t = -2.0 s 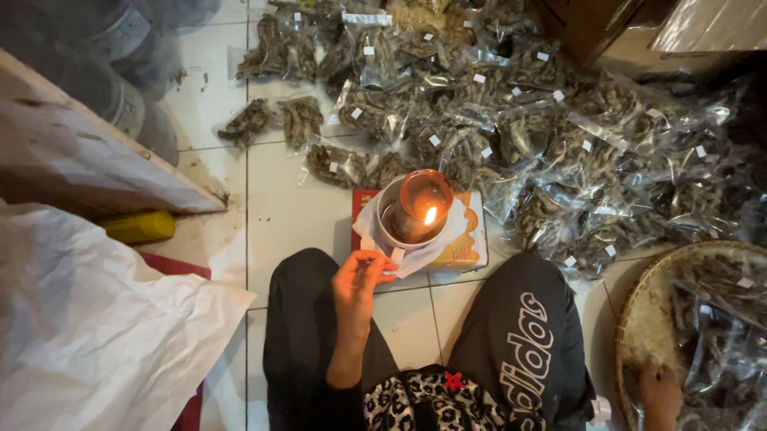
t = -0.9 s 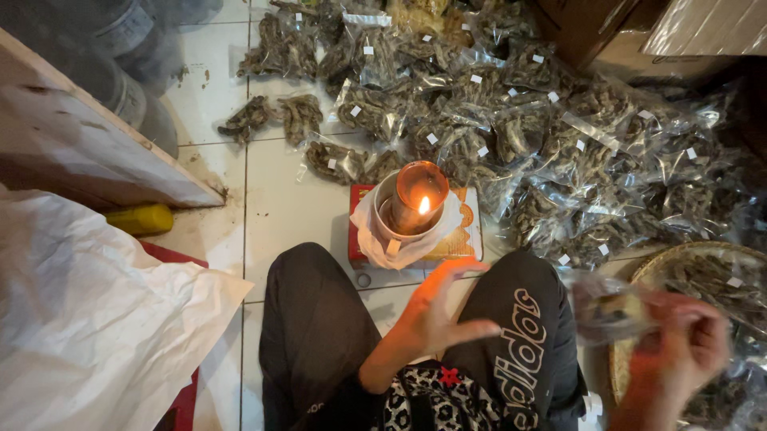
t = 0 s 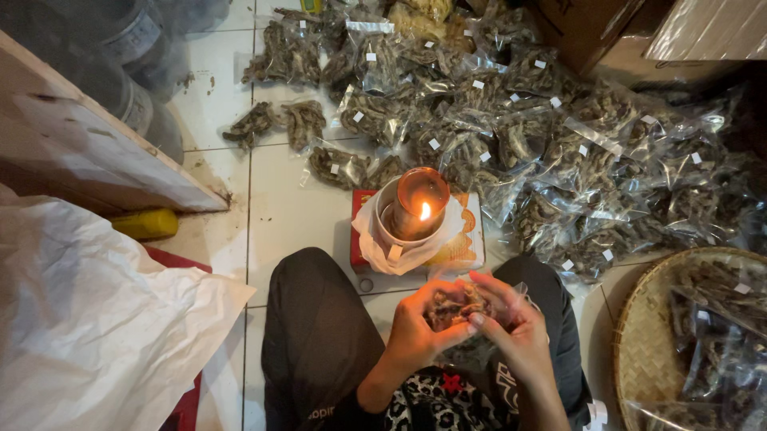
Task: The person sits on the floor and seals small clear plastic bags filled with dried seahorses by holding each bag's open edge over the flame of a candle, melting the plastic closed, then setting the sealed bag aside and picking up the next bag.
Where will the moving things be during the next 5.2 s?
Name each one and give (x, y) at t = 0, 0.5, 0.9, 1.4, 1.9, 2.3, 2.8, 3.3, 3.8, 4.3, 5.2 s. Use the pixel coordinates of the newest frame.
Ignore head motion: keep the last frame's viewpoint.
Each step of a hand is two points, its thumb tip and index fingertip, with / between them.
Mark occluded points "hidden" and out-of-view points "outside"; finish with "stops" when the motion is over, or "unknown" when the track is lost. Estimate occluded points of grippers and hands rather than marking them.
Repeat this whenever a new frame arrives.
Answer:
clear plastic bag of dried seahorses: (458, 317) (453, 319) (449, 320) (448, 316) (448, 317) (451, 315) (455, 337) (456, 341) (437, 334) (426, 312) (428, 298)
left hand: (474, 326)/(463, 297) (467, 318)/(452, 296) (456, 310)/(447, 301) (445, 302)/(451, 292) (449, 302)/(439, 289) (443, 296)/(441, 287) (435, 297)/(444, 295) (422, 303)/(438, 287) (398, 303)/(416, 306) (416, 269)/(396, 241) (428, 252)/(423, 250)
right hand: (476, 317)/(479, 280) (474, 305)/(464, 288) (471, 313)/(463, 283) (456, 311)/(457, 283) (472, 291)/(460, 280) (485, 287)/(465, 284) (497, 290)/(479, 292) (491, 284)/(481, 274) (486, 290)/(474, 291) (484, 270)/(465, 265) (450, 259)/(447, 249)

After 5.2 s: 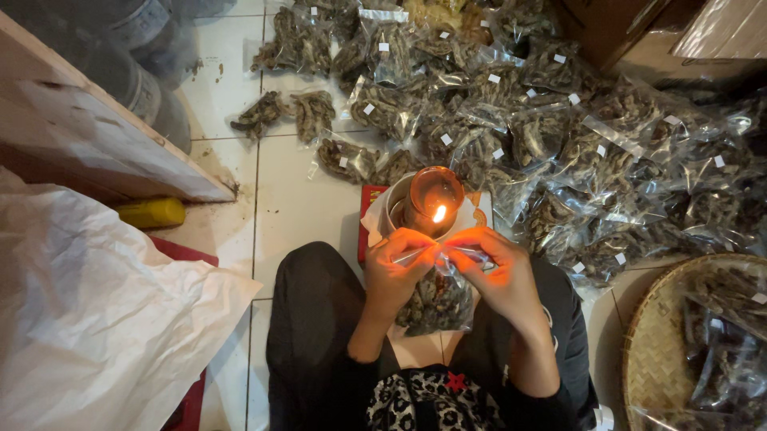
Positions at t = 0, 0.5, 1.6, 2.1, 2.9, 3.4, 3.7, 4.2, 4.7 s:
clear plastic bag of dried seahorses: (435, 297) (435, 286) (434, 283) (433, 283) (427, 281) (424, 281) stops
left hand: (436, 250)/(431, 248) (432, 235)/(429, 231) (431, 233)/(427, 232) (425, 236)/(423, 232) (419, 237)/(414, 234) (415, 239)/(409, 237) (411, 241)/(406, 238) (408, 241)/(401, 238) (404, 242)/(398, 241)
right hand: (458, 258)/(455, 248) (453, 235)/(453, 235) stops

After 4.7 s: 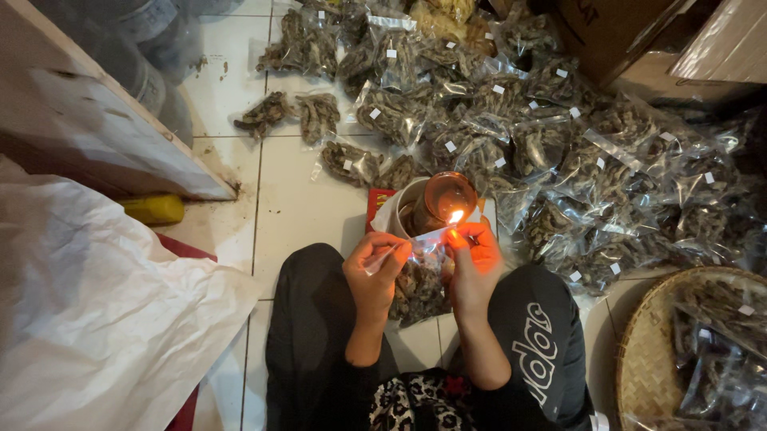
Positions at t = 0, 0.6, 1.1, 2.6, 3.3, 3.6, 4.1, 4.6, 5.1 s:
clear plastic bag of dried seahorses: (421, 285) (404, 296) (425, 286) (446, 275) (450, 274) (451, 274) stops
left hand: (407, 246)/(401, 245) (396, 258)/(391, 256) (421, 266)/(416, 259) (427, 238)/(423, 235) (429, 239)/(418, 235) (430, 239)/(423, 234) stops
right hand: (455, 236)/(455, 235) (458, 251)/(486, 242) (479, 265)/(482, 256) (486, 240)/(486, 240) (497, 242)/(497, 246) (501, 247)/(502, 249) (506, 255)/(509, 253) (510, 258)/(511, 260) (510, 261)/(510, 263)

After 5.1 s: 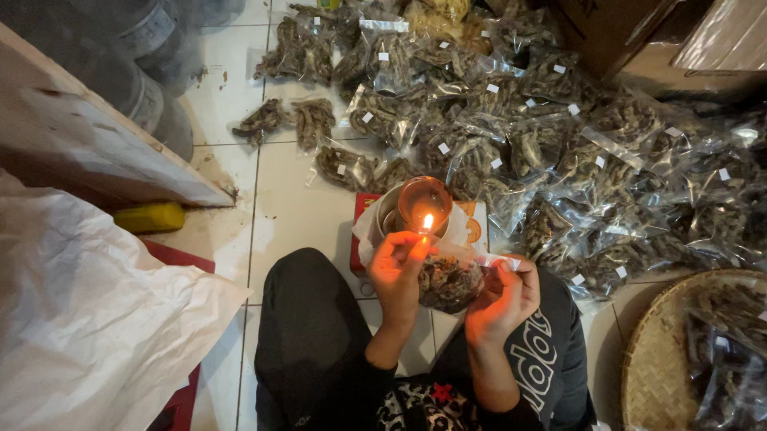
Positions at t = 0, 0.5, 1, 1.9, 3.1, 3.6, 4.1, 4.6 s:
clear plastic bag of dried seahorses: (451, 280) (450, 282) (444, 291) (541, 260) hidden hidden hidden hidden
clear plastic bag of dried seahorses: hidden hidden hidden hidden hidden (704, 338) (509, 311) (452, 322)
left hand: (422, 243)/(420, 240) (421, 244)/(421, 242) (428, 280)/(425, 278) (409, 282)/(403, 281) (417, 275)/(414, 275) (498, 324)/(491, 300) (477, 343)/(475, 284) (467, 387)/(455, 293)
right hand: (506, 265)/(506, 266) (506, 272)/(509, 275) (457, 289)/(468, 268) (601, 233)/(598, 234) (692, 383)/(700, 390) (747, 342)/outside (555, 358)/(586, 313) (444, 338)/(460, 298)

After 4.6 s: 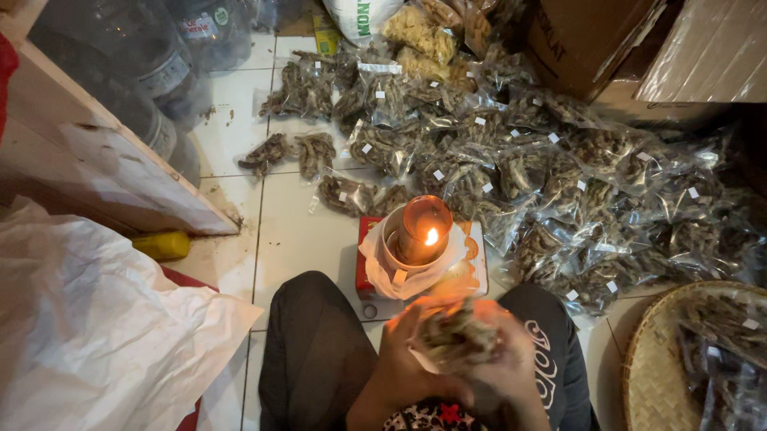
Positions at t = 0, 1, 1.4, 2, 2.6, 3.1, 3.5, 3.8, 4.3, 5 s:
clear plastic bag of dried seahorses: (455, 338) (447, 343) (449, 353) (446, 360) (442, 353) (451, 351) (459, 337) (448, 368) (471, 353) (455, 374)
left hand: (474, 397)/(458, 306) (465, 367)/(458, 327) (462, 348)/(461, 326) (433, 316)/(437, 320) (448, 339)/(441, 327) (451, 339)/(444, 334) (442, 334)/(441, 325) (421, 321)/(426, 308) (352, 310)/(363, 319) (431, 328)/(440, 317)
right hand: (447, 356)/(461, 317) (454, 356)/(466, 312) (467, 331)/(463, 317) (460, 340)/(463, 339) (468, 328)/(465, 324) (483, 320)/(471, 308) (497, 309)/(479, 309) (497, 310)/(487, 301) (517, 316)/(511, 307) (507, 331)/(498, 323)

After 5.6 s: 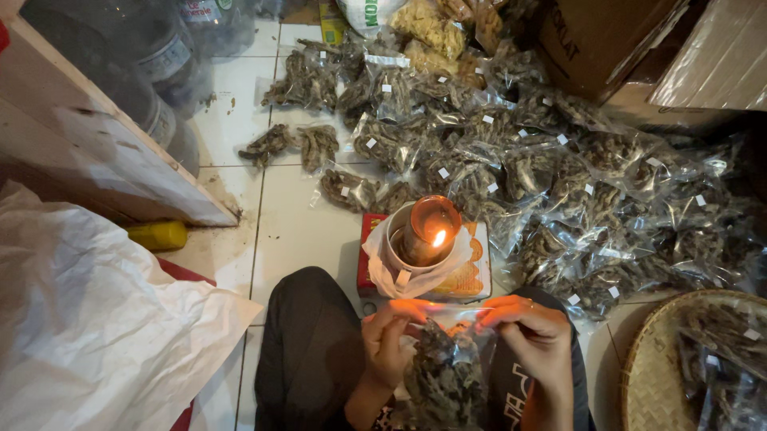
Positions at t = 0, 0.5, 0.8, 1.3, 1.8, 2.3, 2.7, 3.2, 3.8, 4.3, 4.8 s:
clear plastic bag of dried seahorses: (447, 369) (437, 351) (435, 347) (434, 342) (431, 327) (424, 318) (427, 315) (429, 313) (428, 311) stops
left hand: (401, 313)/(421, 318) (427, 308)/(405, 285) (429, 307)/(427, 293) (429, 293)/(427, 290) (423, 281)/(422, 272) (419, 259)/(418, 256) (421, 257)/(420, 254) (420, 259)/(419, 256) stops
right hand: (502, 320)/(490, 322) (492, 312)/(481, 310) (492, 307)/(481, 304) (490, 295)/(478, 288) (446, 278)/(442, 271) (444, 261)/(444, 257) (447, 257)/(444, 253) (448, 257)/(450, 254) (450, 256)/(455, 257) (450, 256)/(455, 253) (456, 256)/(461, 251)

